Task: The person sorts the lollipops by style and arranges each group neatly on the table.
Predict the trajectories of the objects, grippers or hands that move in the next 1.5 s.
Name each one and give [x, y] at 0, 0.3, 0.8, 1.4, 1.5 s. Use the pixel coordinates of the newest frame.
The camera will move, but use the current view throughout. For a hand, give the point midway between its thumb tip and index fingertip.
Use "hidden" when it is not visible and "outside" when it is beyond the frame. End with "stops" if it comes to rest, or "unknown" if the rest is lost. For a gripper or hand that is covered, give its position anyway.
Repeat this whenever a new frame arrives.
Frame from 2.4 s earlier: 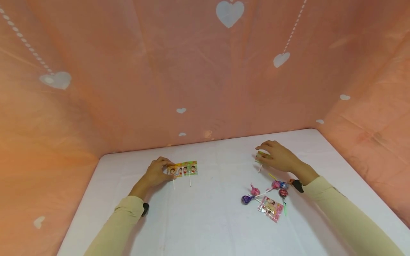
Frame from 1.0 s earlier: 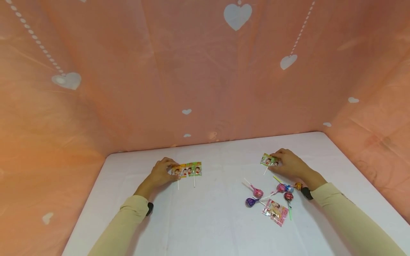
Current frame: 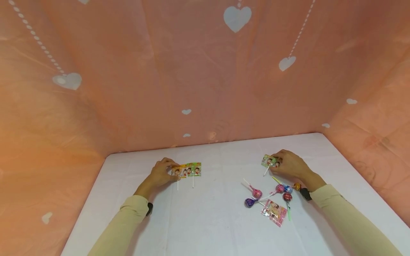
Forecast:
flat lollipop in green wrapper: [271, 161] [268, 160] [259, 152] [236, 149] [233, 149]
right hand: [269, 164] [266, 162] [257, 153] [234, 149] [232, 150]

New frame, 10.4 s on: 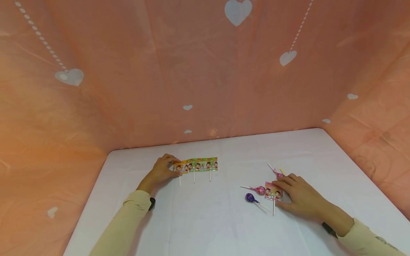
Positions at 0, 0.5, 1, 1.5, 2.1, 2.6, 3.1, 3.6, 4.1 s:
flat lollipop in pink wrapper: [274, 191] [273, 191] [274, 190] [276, 185] [277, 178] [275, 173] [269, 169] [261, 165] [253, 162]
right hand: [272, 194] [271, 194] [274, 192] [276, 186] [277, 179] [274, 175] [269, 170] [261, 165] [252, 163]

